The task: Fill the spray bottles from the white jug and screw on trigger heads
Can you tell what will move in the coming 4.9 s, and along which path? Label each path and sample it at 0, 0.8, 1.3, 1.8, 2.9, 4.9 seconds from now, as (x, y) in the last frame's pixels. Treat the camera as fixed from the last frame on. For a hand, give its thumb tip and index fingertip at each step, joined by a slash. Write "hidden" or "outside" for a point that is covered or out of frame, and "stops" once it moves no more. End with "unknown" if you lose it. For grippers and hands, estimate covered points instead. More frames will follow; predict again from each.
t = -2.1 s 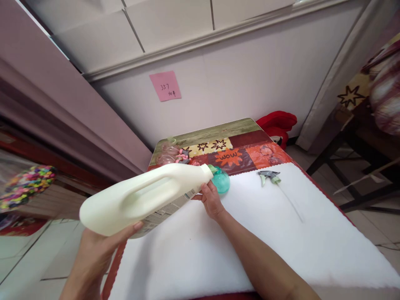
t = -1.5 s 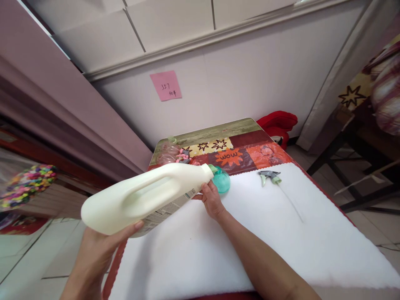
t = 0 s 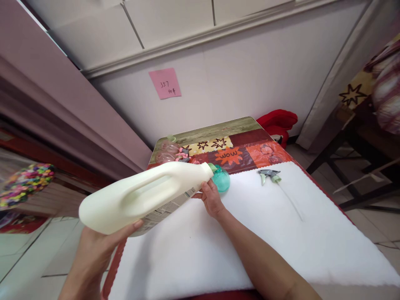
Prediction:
white plastic jug: (148, 197) (148, 198) (148, 197) (148, 197) (158, 194) (136, 199)
left hand: (142, 219)/(126, 192) (142, 219)/(127, 192) (142, 219)/(127, 192) (143, 219)/(129, 192) (149, 217)/(140, 195) unknown
right hand: (201, 182)/(198, 177) (202, 182)/(198, 178) (202, 182)/(198, 177) (202, 182)/(198, 176) (192, 188)/(195, 175) (147, 206)/(150, 185)

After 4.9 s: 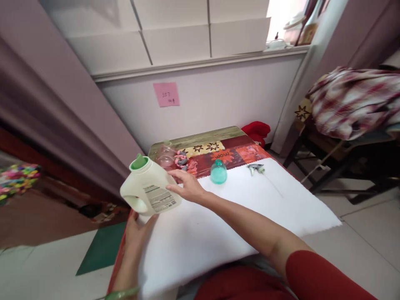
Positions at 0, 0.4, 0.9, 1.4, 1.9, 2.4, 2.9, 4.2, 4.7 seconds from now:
teal spray bottle: (218, 173) (218, 173) (218, 173) (218, 171) (214, 184) (212, 184) (213, 186) (210, 188) (209, 190)
gray and green trigger head: (256, 168) (256, 168) (257, 167) (257, 167) (269, 136) (244, 132) (240, 138) (221, 159) (221, 159)
right hand: (167, 189)/(167, 174) (260, 172)/(259, 174) (260, 171)/(266, 170) (258, 171)/(263, 172) (257, 139)/(256, 140) (233, 140)/(232, 129) (228, 148)/(228, 139) (213, 161)/(212, 162) (213, 163)/(212, 164)

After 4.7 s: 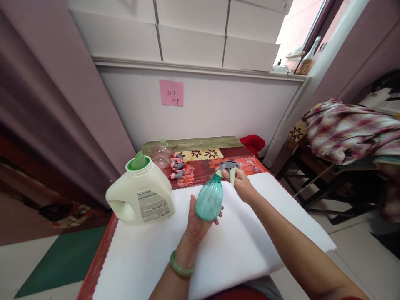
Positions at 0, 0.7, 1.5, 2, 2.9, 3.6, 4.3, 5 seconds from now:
gray and green trigger head: (229, 168) (229, 168) (227, 170) (226, 172) (227, 170) (238, 172) (230, 174) (234, 173)
left hand: (193, 193)/(218, 197) (193, 193)/(217, 198) (192, 193)/(219, 201) (191, 193)/(219, 203) (194, 196)/(212, 195) (223, 217)/(198, 193) (199, 195)/(212, 194) (219, 207)/(196, 192)
right hand: (222, 171)/(218, 173) (221, 173)/(219, 174) (219, 174)/(215, 177) (218, 175)/(213, 180) (219, 170)/(214, 176) (229, 171)/(222, 178) (222, 174)/(216, 178) (221, 172)/(216, 172)

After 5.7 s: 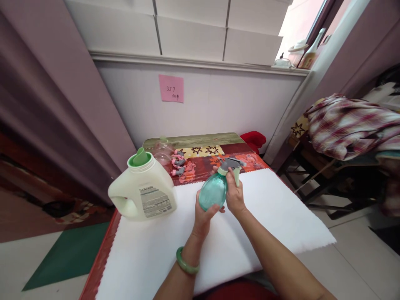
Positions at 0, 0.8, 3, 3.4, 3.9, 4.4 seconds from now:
gray and green trigger head: (231, 166) (226, 166) (240, 169) (239, 170) (240, 170) (241, 167)
left hand: (218, 204)/(210, 191) (193, 192)/(223, 207) (212, 198)/(211, 186) (228, 211)/(208, 192) (199, 191)/(218, 190) (203, 196)/(218, 193)
right hand: (228, 172)/(217, 169) (221, 174)/(215, 171) (228, 171)/(226, 171) (227, 172)/(223, 173) (227, 172)/(226, 171) (227, 168)/(222, 170)

